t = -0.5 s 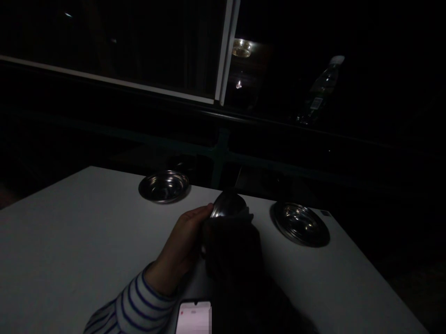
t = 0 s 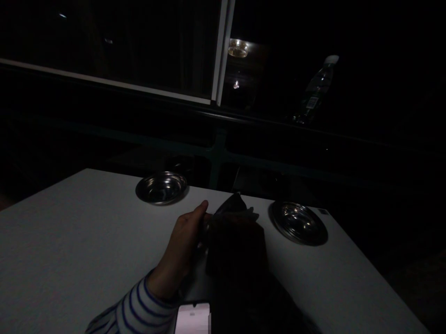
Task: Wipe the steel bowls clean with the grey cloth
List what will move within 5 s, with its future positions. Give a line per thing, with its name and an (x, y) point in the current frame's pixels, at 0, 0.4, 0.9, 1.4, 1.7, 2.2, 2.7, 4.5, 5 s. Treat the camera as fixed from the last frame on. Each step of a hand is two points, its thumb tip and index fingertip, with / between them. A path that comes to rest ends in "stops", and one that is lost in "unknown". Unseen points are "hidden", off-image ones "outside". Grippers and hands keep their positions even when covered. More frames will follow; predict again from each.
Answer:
grey cloth: (235, 221) (235, 221) (243, 219) (246, 215) (239, 220) (241, 220) (240, 219) (245, 212) (251, 214)
left hand: (212, 202)/(211, 230) (211, 202)/(211, 230) (213, 203)/(211, 231) (215, 203)/(213, 228) (214, 204)/(212, 228) (217, 204)/(213, 233) (216, 208)/(224, 227) (222, 210)/(229, 215) (223, 216)/(230, 217)
right hand: (217, 242)/(214, 223) (213, 245)/(210, 229) (219, 245)/(218, 224) (223, 243)/(224, 219) (209, 255)/(206, 239) (216, 250)/(213, 234) (214, 250)/(213, 231) (229, 235)/(224, 220) (225, 239)/(224, 226)

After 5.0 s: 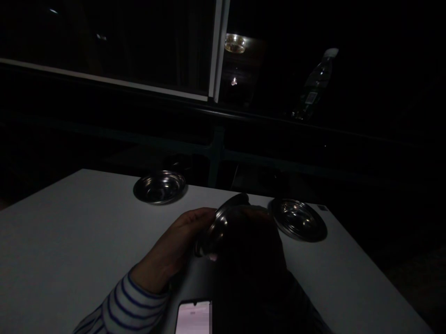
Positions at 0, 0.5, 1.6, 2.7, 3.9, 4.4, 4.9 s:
steel bowl: (224, 225) (219, 225) (224, 220) (228, 232) (224, 233) (223, 225) (223, 227)
left hand: (221, 215)/(229, 216) (215, 207)/(223, 217) (213, 202)/(214, 227) (218, 204)/(221, 234) (216, 204)/(221, 231) (218, 208)/(224, 226) (215, 204)/(218, 228)
right hand: (224, 238)/(223, 225) (219, 238)/(218, 225) (226, 235)/(222, 221) (226, 242)/(226, 221) (219, 244)/(220, 221) (227, 233)/(226, 214) (218, 247)/(217, 226)

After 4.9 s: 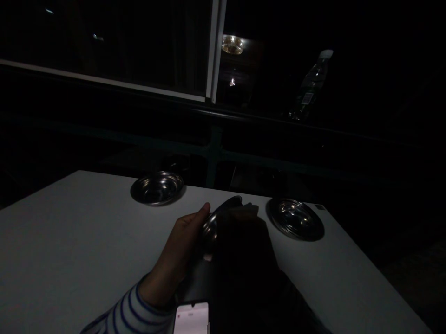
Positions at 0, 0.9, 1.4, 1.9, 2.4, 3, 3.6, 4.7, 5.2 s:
steel bowl: (220, 227) (224, 234) (223, 232) (223, 232) (223, 233) (221, 237) (221, 235) (221, 232) (220, 228)
grey cloth: (242, 213) (241, 217) (241, 217) (246, 216) (254, 216) (244, 218) hidden (242, 216) (245, 212)
right hand: (215, 247)/(215, 226) (219, 247)/(216, 230) (216, 249)/(214, 232) (223, 248)/(220, 228) (233, 244)/(231, 221) (228, 247)/(225, 224) (231, 243)/(231, 218) (219, 251)/(217, 228) (220, 247)/(220, 222)

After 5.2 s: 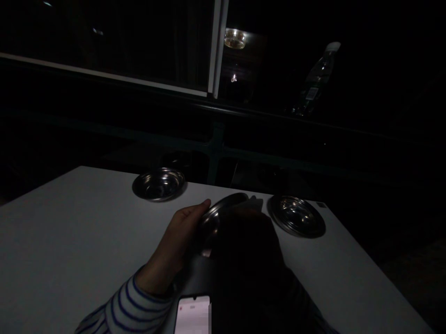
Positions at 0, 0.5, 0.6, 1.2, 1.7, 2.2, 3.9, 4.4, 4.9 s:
steel bowl: (222, 224) (220, 223) (220, 225) (219, 219) (223, 215) (226, 214) hidden (226, 229) (224, 233)
grey cloth: (247, 209) (250, 209) (246, 210) (237, 212) (238, 209) (247, 213) (252, 204) (254, 206) (250, 210)
left hand: (214, 202)/(215, 220) (215, 202)/(219, 217) (215, 203)/(219, 216) (213, 202)/(218, 212) (209, 198)/(218, 208) (207, 197)/(213, 212) unknown
right hand: (222, 242)/(222, 218) (217, 241)/(221, 218) (216, 243)/(216, 221) (207, 248)/(204, 230) (207, 246)/(206, 230) (220, 235)/(214, 221) (251, 225)/(247, 205) (233, 231)/(238, 208) (233, 233)/(230, 214)

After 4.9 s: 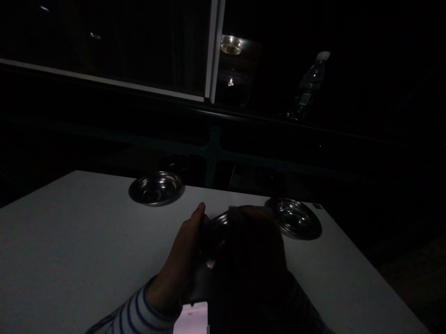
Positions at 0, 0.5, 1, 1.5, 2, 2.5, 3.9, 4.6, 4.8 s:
steel bowl: (220, 237) (223, 232) (223, 232) (224, 229) (225, 228) (225, 227) (227, 222) (228, 230) (229, 227)
grey cloth: (246, 213) (254, 213) (252, 211) (247, 212) (244, 213) (249, 209) (256, 202) (255, 210) (253, 205)
left hand: (207, 205)/(205, 232) (202, 203)/(199, 231) (201, 204)/(198, 233) (201, 205)/(199, 232) (204, 204)/(199, 231) (213, 205)/(223, 219) (208, 202)/(214, 215) (219, 211)/(218, 230) (220, 210)/(222, 230)
right hand: (229, 237)/(227, 218) (230, 242)/(230, 223) (230, 242)/(227, 222) (225, 246)/(221, 226) (212, 251)/(208, 235) (221, 241)/(220, 220) (254, 224)/(251, 205) (234, 241)/(230, 220) (248, 228)/(243, 208)

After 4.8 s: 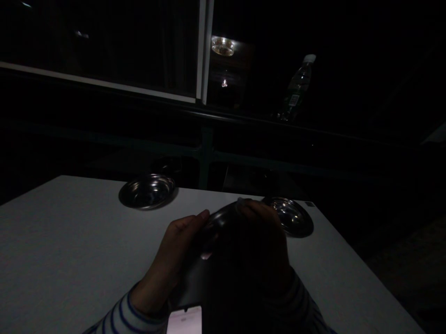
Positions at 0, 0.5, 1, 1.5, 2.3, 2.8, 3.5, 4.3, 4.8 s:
steel bowl: (221, 229) (218, 232) (213, 232) (213, 230) (215, 225) (217, 231) (210, 220) (219, 228) (221, 228)
grey cloth: (245, 205) (246, 207) (242, 204) (237, 205) (235, 211) (242, 213) (247, 204) (248, 210) (254, 207)
left hand: (212, 212)/(214, 232) (204, 207)/(202, 237) (201, 209)/(203, 232) (200, 209)/(205, 231) (208, 212)/(213, 218) (208, 209)/(209, 226) (196, 206)/(201, 216) (206, 212)/(202, 233) (207, 213)/(210, 231)
right hand: (241, 229)/(235, 209) (227, 237)/(224, 217) (227, 230)/(228, 209) (214, 237)/(215, 213) (211, 245)/(201, 232) (215, 247)/(213, 225) (225, 240)/(221, 220) (220, 248)/(216, 225) (235, 235)/(230, 215)

